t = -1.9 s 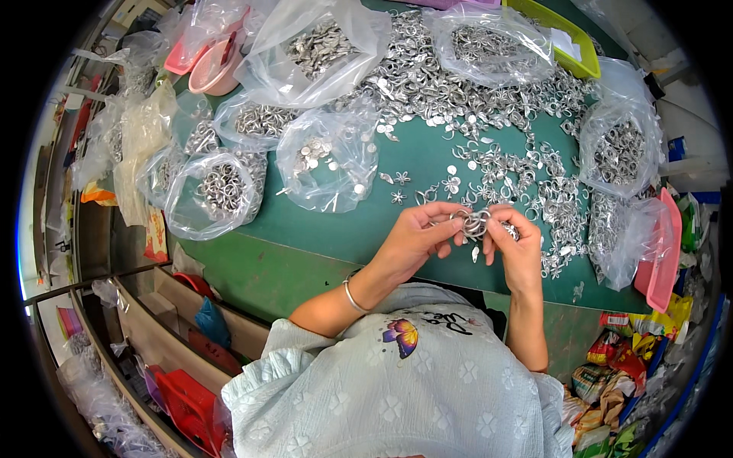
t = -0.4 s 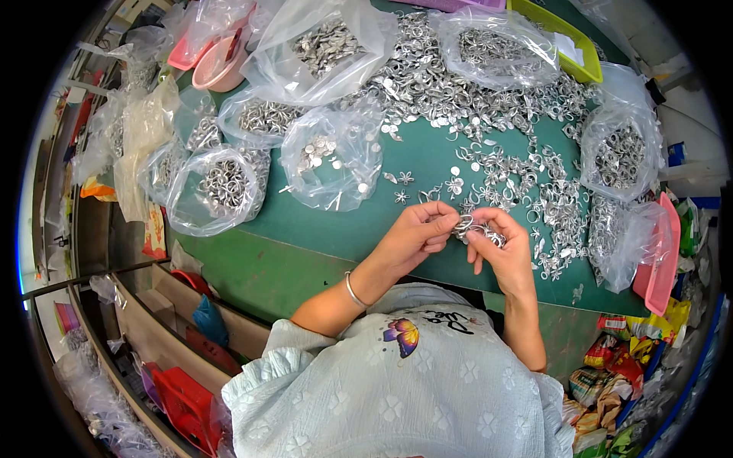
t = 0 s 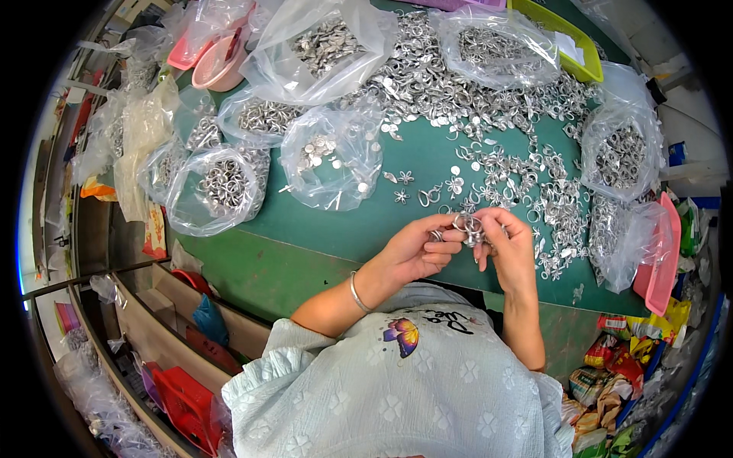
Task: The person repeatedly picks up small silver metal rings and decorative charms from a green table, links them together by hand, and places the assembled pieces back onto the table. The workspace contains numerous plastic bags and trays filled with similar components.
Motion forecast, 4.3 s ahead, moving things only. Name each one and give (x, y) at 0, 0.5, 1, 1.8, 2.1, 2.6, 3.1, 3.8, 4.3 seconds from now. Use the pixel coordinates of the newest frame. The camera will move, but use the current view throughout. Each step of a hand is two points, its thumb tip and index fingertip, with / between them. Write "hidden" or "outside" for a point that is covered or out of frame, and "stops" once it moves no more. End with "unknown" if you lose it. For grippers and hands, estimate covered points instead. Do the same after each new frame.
tangled cluster of silver rings: (470, 227) (468, 228) (466, 224) (457, 223) (458, 228) (461, 227) (464, 225) (469, 228) (660, 261)
handful of silver rings: (436, 235) (430, 237) (422, 233) (408, 226) (415, 231) (416, 231) (416, 233) (421, 231) (427, 226)
left hand: (454, 215)/(452, 227) (450, 218)/(449, 227) (445, 221)/(454, 213) (439, 225)/(446, 206) (445, 231)/(454, 214) (449, 233)/(454, 215) (451, 235)/(448, 218) (454, 232)/(457, 212) (449, 228)/(454, 212)
right hand: (479, 224)/(472, 219) (479, 228)/(476, 227) (490, 221)/(479, 230) (478, 227)/(475, 224) (464, 230)/(464, 215) (475, 225)/(474, 219) (475, 224)/(476, 219) (491, 221)/(480, 223) (652, 267)/(644, 266)

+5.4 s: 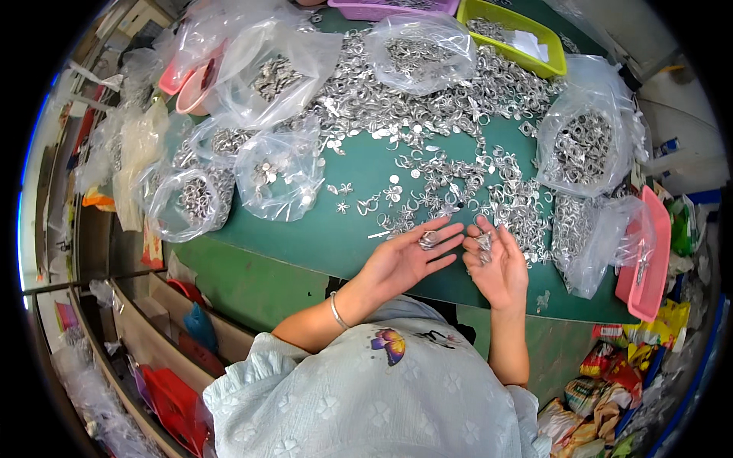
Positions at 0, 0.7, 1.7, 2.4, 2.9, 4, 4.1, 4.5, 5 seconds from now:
handful of silver rings: (428, 239) (415, 254) (409, 241) hidden hidden (389, 245) (391, 249) (412, 222) (398, 228)
small interlocked silver rings: hidden hidden hidden hidden (474, 192) (482, 199) (478, 201) (444, 215) (443, 219)
left hand: (422, 228)/(446, 221) (413, 232)/(432, 239) (397, 222)/(427, 216) (396, 236)/(408, 224) (420, 188)/(420, 182) (406, 226)/(425, 214) (411, 228)/(427, 217) (432, 221)/(434, 205) (426, 224)/(429, 233)
right hand: (502, 226)/(480, 221) (436, 248)/(431, 222) (461, 213)/(471, 187) (463, 236)/(461, 228) (479, 188)/(473, 184) (482, 190)/(478, 196) (480, 192)/(475, 197) (463, 207)/(455, 210) (455, 215)/(453, 210)

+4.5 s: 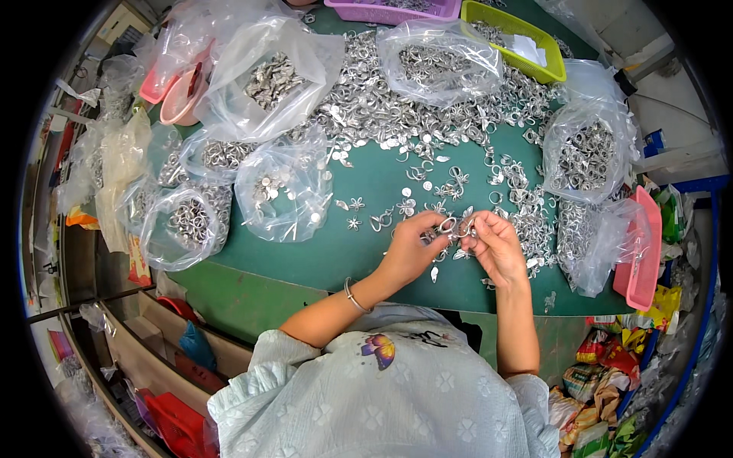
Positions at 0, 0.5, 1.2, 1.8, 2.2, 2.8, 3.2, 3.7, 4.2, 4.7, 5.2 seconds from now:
handful of silver rings: (428, 236) (417, 243) (413, 254) (407, 252) (403, 256) (403, 259) (400, 262) stops
small interlocked silver rings: (460, 228) (461, 233) (454, 236) (448, 244) (443, 247) (442, 254) (442, 266) (443, 268) (436, 257) (436, 258) (433, 277)
left hand: (448, 234)/(450, 218) (446, 238)/(448, 247) (434, 236)/(439, 235) (431, 243)/(436, 242) (428, 243)/(435, 241) (432, 272)/(434, 251) (427, 273)/(432, 259) (430, 263)/(431, 260) (423, 248)/(429, 255) (426, 258)/(426, 265) (416, 272)/(420, 272)
right hand: (480, 219)/(471, 223) (472, 228)/(470, 222) (469, 229)/(460, 228) (459, 244)/(457, 236) (452, 251)/(453, 242) (444, 261)/(445, 249) (441, 272)/(441, 260) (438, 276)/(444, 267) (438, 269)/(447, 259) (439, 273)/(444, 270) (438, 284)/(432, 281)

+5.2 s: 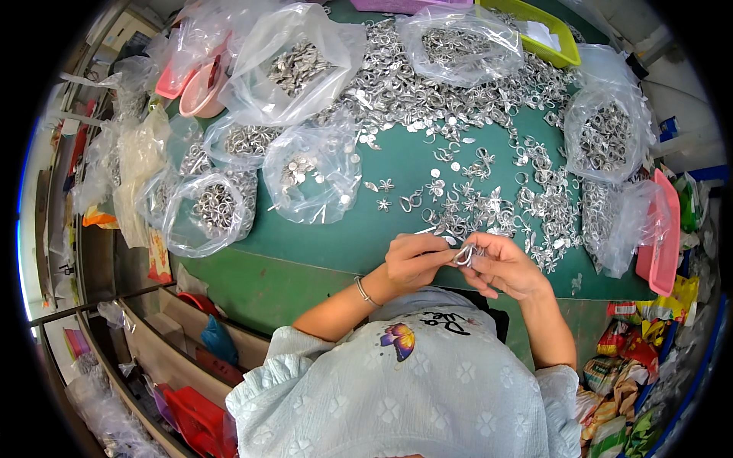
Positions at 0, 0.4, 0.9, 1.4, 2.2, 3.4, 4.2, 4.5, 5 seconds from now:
handful of silver rings: (426, 240) (423, 241) (427, 254) (424, 250) (421, 243) (415, 241) (410, 238) (412, 266) (415, 242)
small interlocked silver rings: (465, 255) (462, 234) (466, 242) (462, 234) (464, 241) (454, 233) stops
left hand: (447, 252)/(452, 250) (451, 239)/(451, 238) (459, 256)/(456, 250) (443, 230)/(449, 237) (448, 240)/(451, 240) (440, 232)/(447, 237) (436, 228)/(444, 237) (437, 224)/(446, 232) (443, 234)/(444, 234)
right hand: (470, 261)/(464, 258) (467, 248)/(472, 234) (474, 245)/(471, 243) (477, 234)/(464, 232) (466, 255)/(463, 242) (465, 235)/(460, 239) (459, 235)/(465, 239) (457, 237)/(468, 241) (461, 231)/(468, 236)

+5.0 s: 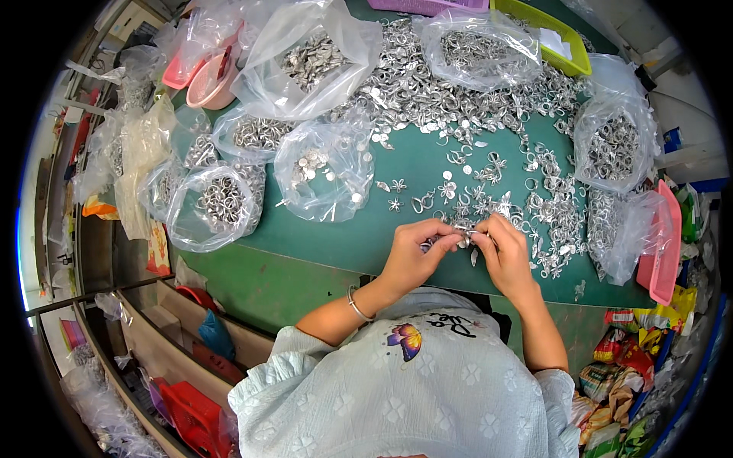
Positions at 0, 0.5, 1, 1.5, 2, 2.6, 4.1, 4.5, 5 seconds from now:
handful of silver rings: (427, 244) (431, 245) (433, 252) (435, 258) (438, 265) (438, 257) hidden (461, 219) (493, 230)
small interlocked silver rings: (466, 234) (468, 237) (466, 253) (466, 252) (465, 253) (466, 248) hidden hidden hidden
left hand: (456, 237)/(457, 237) (461, 246)/(465, 226) (458, 256)/(471, 239) (464, 263)/(471, 241) (471, 263)/(477, 240) (470, 263)/(479, 240) (449, 205)/(448, 196) (461, 195)/(477, 194) (497, 202)/(512, 206)
right hand: (474, 234)/(480, 240) (483, 236)/(470, 251) (477, 246)/(467, 263) (474, 251)/(474, 259) (479, 251)/(474, 266) (476, 249)/(478, 262) (536, 184)/(543, 185) (547, 192)/(540, 191) (550, 218)/(543, 201)

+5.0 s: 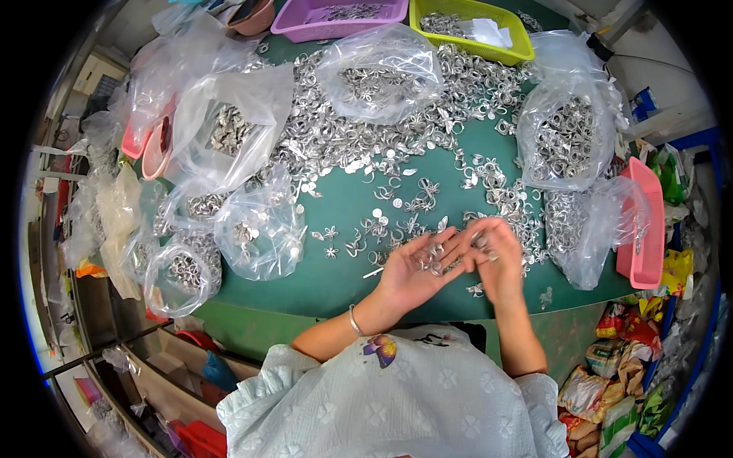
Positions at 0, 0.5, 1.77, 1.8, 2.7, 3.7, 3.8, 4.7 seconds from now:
handful of silver rings: (431, 260) (425, 260) (421, 245) (420, 246) (392, 272) (400, 288) (401, 290) (403, 281)
left hand: (432, 231)/(449, 231) (428, 231)/(449, 234) (425, 216)/(441, 211) (427, 215)/(441, 209) (386, 235)/(412, 237) (409, 262)/(422, 268) (409, 264)/(421, 270) (411, 257)/(422, 244)
right hand: (486, 243)/(477, 225) (465, 197)/(469, 196) (465, 157)/(468, 153) (463, 166)/(467, 161) (468, 262)/(469, 246) (457, 216)/(458, 206) (456, 221)/(455, 214) (449, 216)/(443, 207)

